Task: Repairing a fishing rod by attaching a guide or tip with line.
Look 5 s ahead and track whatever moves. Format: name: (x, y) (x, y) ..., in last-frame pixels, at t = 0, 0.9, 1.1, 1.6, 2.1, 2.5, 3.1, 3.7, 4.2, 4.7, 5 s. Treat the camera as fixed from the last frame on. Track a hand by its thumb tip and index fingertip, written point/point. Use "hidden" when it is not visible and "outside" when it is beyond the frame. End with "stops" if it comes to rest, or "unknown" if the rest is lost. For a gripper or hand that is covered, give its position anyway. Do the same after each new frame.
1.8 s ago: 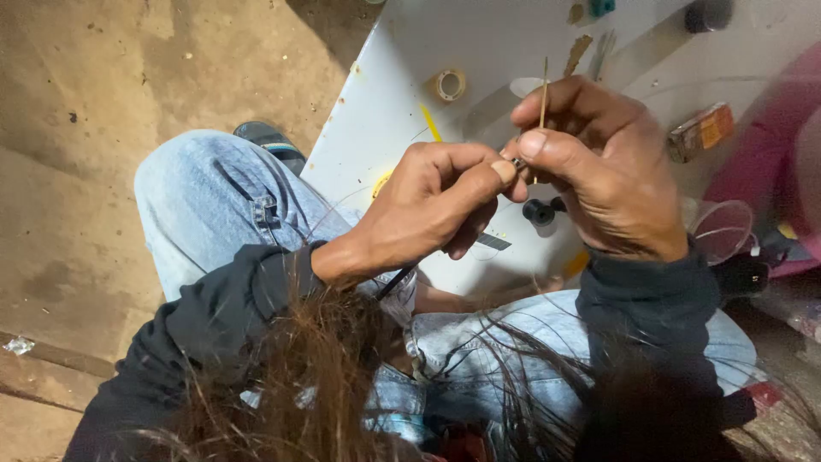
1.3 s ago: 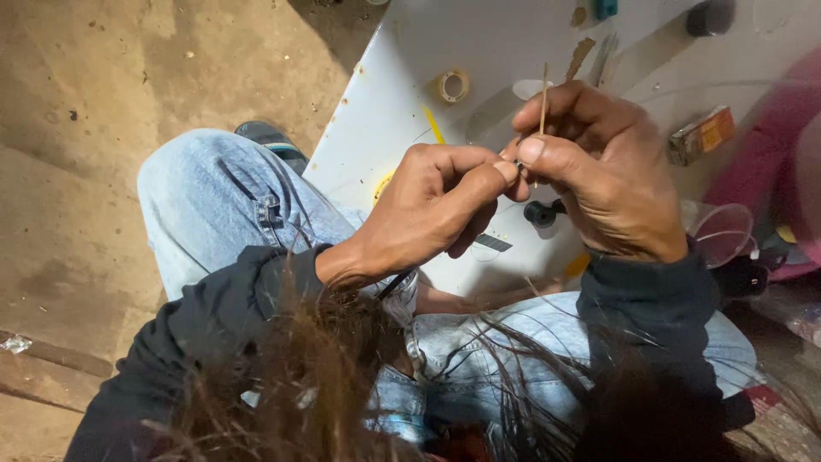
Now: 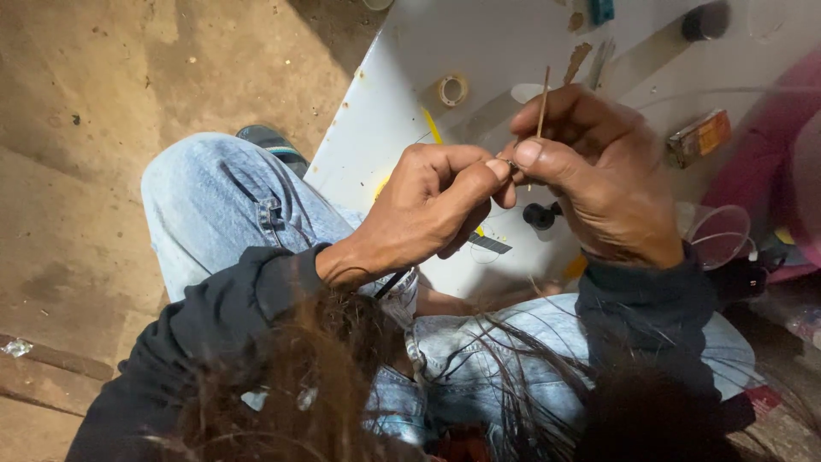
black fishing rod: (391, 284) (388, 286) (388, 292) (386, 299) (387, 292) (378, 299) (382, 309) (374, 355) (385, 435) outside outside
thin wooden stick: (540, 121) (534, 122) (531, 129) (529, 140) (522, 137) (533, 135) hidden hidden hidden outside outside
left hand: (504, 162)/(504, 207) (499, 164)/(500, 206) (497, 164)/(499, 207) (496, 170)/(495, 214) (487, 167)/(489, 209) (488, 161)/(495, 202) (497, 144)/(496, 185) (523, 184)/(519, 212) (528, 294)/(536, 300) (626, 454)/(626, 399) outside/(602, 400)
right hand: (525, 146)/(522, 127) (516, 147)/(512, 129) (514, 152)/(509, 134) (512, 159)/(505, 143) (504, 153)/(498, 136) (511, 147)/(502, 125) (540, 362)/(480, 290) (497, 415)/(491, 406) outside (688, 439)/(730, 413) (677, 431)/(700, 398)

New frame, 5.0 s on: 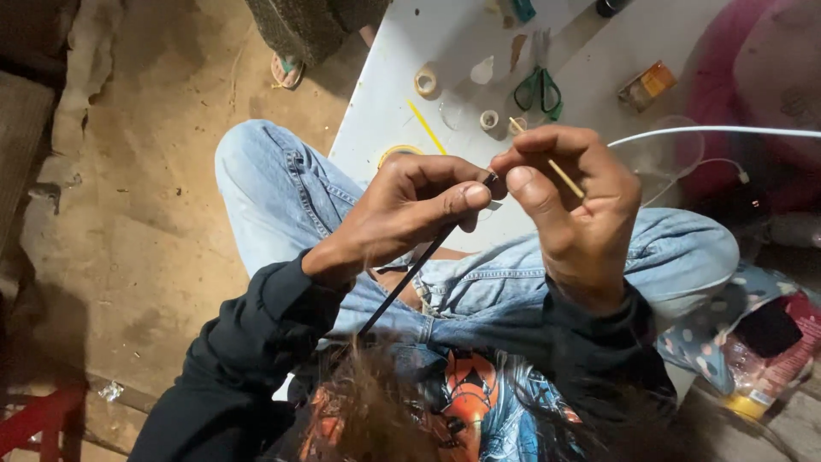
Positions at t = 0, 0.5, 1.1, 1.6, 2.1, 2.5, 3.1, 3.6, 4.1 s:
black fishing rod: (391, 298) (389, 301) (386, 302) (390, 300) (366, 288) (332, 290) (326, 303) (306, 328) (338, 291)
thin wooden stick: (548, 159) (547, 150) (549, 152) (552, 155) (580, 125) (503, 162) (495, 178) (490, 189) (490, 189)
left hand: (480, 191)/(494, 196) (480, 182)/(502, 196) (479, 182)/(500, 200) (487, 198)/(499, 191) (458, 161)/(475, 161) (418, 130)/(428, 138) (420, 120)/(419, 122) (346, 155)/(347, 149) (279, 443)/(276, 421)
right hand: (518, 170)/(525, 147) (514, 167)/(518, 132) (511, 169)/(519, 141) (525, 172)/(523, 145) (564, 123)/(550, 114) (483, 171)/(494, 155) (407, 217)/(405, 204) (343, 229)/(348, 233) (342, 222)/(347, 222)

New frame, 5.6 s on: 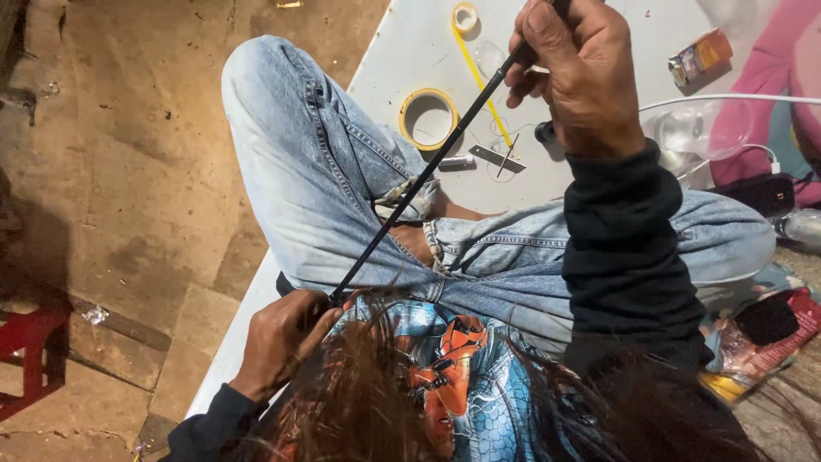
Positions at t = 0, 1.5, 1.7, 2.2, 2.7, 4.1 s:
black fishing rod: (404, 203) (383, 216) (383, 222) (379, 234) (378, 233) (386, 213)
left hand: (336, 313)/(324, 303) (273, 341)/(272, 337) (279, 339)/(277, 334) (294, 330)/(288, 321) (291, 334)/(284, 324) (356, 112)/(359, 106)
right hand: (541, 12)/(524, 42) (567, 1)/(556, 23) outside/(567, 16) (600, 10)/(595, 33) (599, 4)/(587, 14) (456, 94)/(443, 100)

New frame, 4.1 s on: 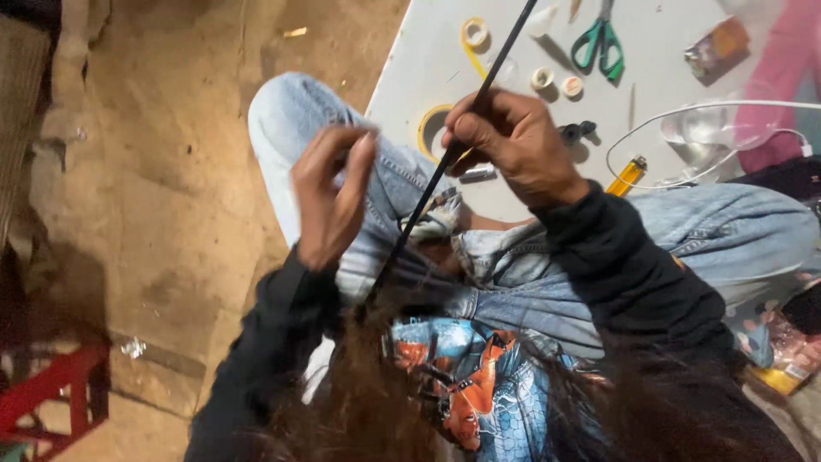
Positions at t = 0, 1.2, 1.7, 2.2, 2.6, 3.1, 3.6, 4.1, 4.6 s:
black fishing rod: (404, 237) (454, 216) (447, 212) (450, 202) (428, 191) (407, 180) (392, 190) stops
slim spool of silver thread: (478, 173) (478, 173) (478, 173) (478, 173) (478, 173) (480, 177) (481, 191) (539, 146) (552, 73)
left hand: (371, 144)/(373, 138) (468, 198)/(472, 203) (465, 91)/(477, 96) (545, 77)/(541, 72) (504, 49)/(507, 27) (455, 41)/(476, 42) (446, 37)/(462, 21) (461, 36)/(478, 44) (471, 37)/(490, 37)
right hand: (464, 122)/(452, 127) outside (591, 38)/(564, 52) (587, 47)/(565, 67) (516, 150)/(522, 147) (479, 176)/(490, 167) (485, 190)/(487, 181) (542, 159)/(540, 148) (567, 74)/(540, 71)

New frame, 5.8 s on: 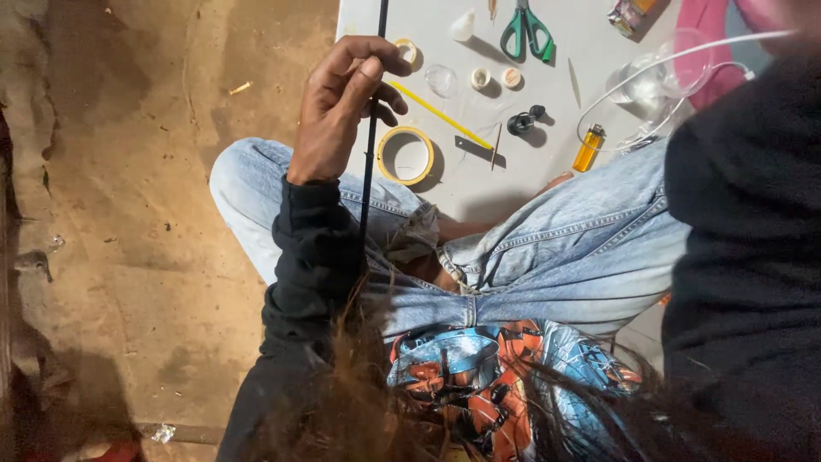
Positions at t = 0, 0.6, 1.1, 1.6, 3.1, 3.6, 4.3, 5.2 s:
black fishing rod: (363, 221) (359, 203) (342, 194) (344, 191) (377, 237) (378, 218) (358, 250) (244, 305)
slim spool of silver thread: hidden (379, 62) (347, 34) (349, 25) (390, 92) (404, 70) (394, 13) (339, 48)
left hand: (371, 64)/(393, 58) (396, 84)/(395, 37) (353, 49)/(355, 32) (355, 39)/(353, 22) (389, 127)/(375, 87) (300, 299)/(299, 300) (333, 401)/(330, 392) (290, 414)/(274, 400)
right hand: outside/(611, 1) (408, 54)/(408, 75) (517, 126)/(496, 129) (667, 258)/(653, 242) (413, 75)/(388, 66) (421, 56)/(400, 48) outside unknown

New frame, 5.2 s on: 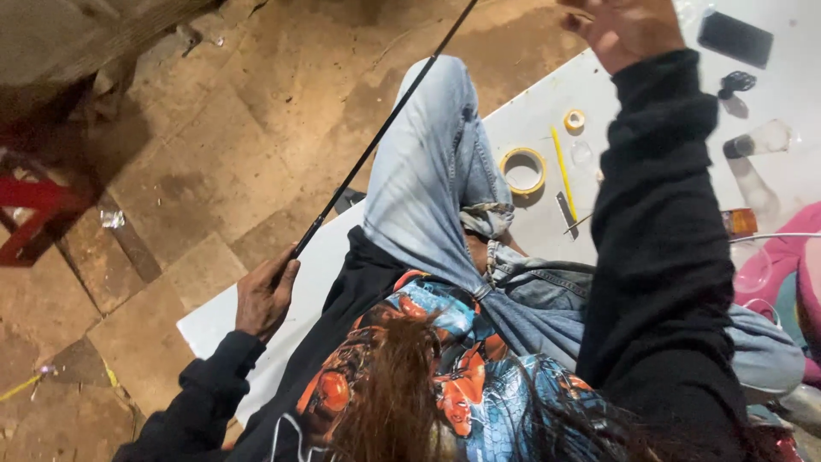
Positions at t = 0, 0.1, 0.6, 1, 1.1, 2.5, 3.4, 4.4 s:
black fishing rod: (359, 164) (352, 166) (342, 162) (344, 149) (344, 148) (593, 99) (476, 146) (470, 130)
slim spool of silver thread: (644, 73) (641, 70) (625, 59) (602, 85) (597, 88) (582, 86) (580, 89) (437, 154)
left hand: (296, 264)/(294, 244) (296, 266)/(292, 248) (299, 267)/(293, 255) (305, 237)/(300, 226) (307, 228)/(303, 218) (574, 109)/(574, 105) (329, 214)/(327, 206) (389, 181)/(388, 181)

